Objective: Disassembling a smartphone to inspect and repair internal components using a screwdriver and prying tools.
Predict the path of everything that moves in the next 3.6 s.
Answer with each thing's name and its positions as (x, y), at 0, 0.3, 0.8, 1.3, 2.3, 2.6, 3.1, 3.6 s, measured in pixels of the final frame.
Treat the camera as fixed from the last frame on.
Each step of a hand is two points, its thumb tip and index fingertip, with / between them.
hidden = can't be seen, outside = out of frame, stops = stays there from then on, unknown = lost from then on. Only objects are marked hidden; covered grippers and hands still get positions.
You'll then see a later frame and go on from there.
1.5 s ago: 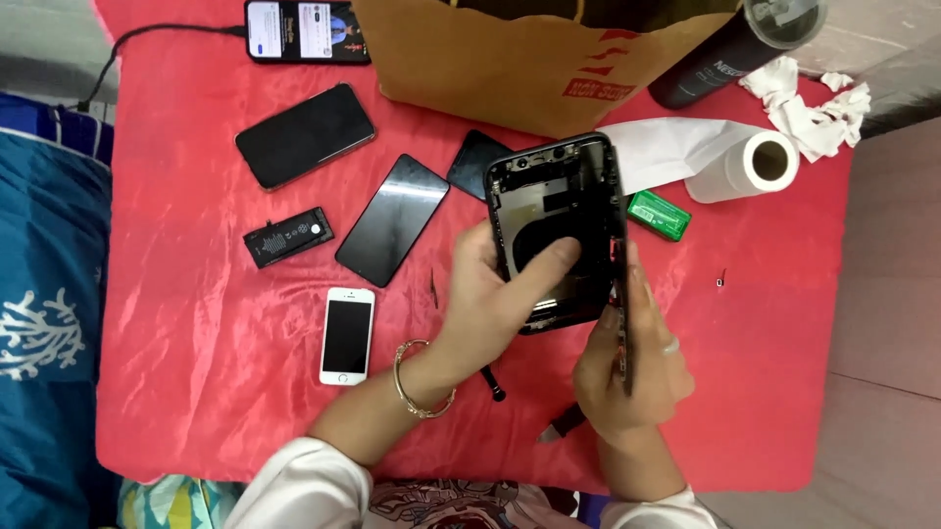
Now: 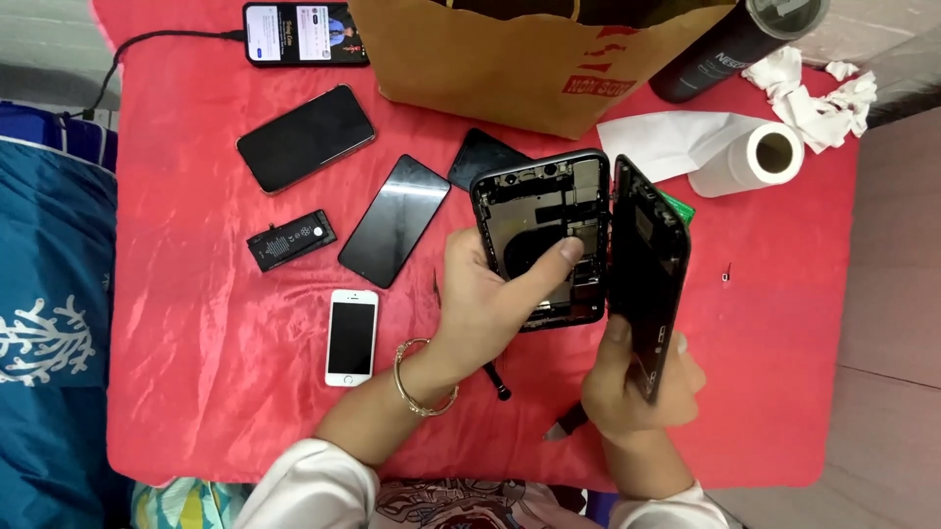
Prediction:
opened black smartphone with attached screen: (576, 247) (578, 244) (579, 244) (578, 248) (568, 251) (574, 251) (581, 250) (615, 254)
left hand: (579, 244)/(568, 262) (576, 239)/(569, 256) (573, 249)/(574, 247) (577, 256)/(583, 247) (566, 259)/(565, 260) (567, 255)/(564, 254) (570, 252)/(575, 247) (580, 249)/(578, 243)
right hand: (621, 306)/(626, 328) (621, 301)/(618, 340) (628, 319)/(643, 296) (619, 327)/(647, 278) (621, 324)/(641, 298) (622, 324)/(633, 303) (626, 324)/(633, 308) (635, 307)/(651, 328)

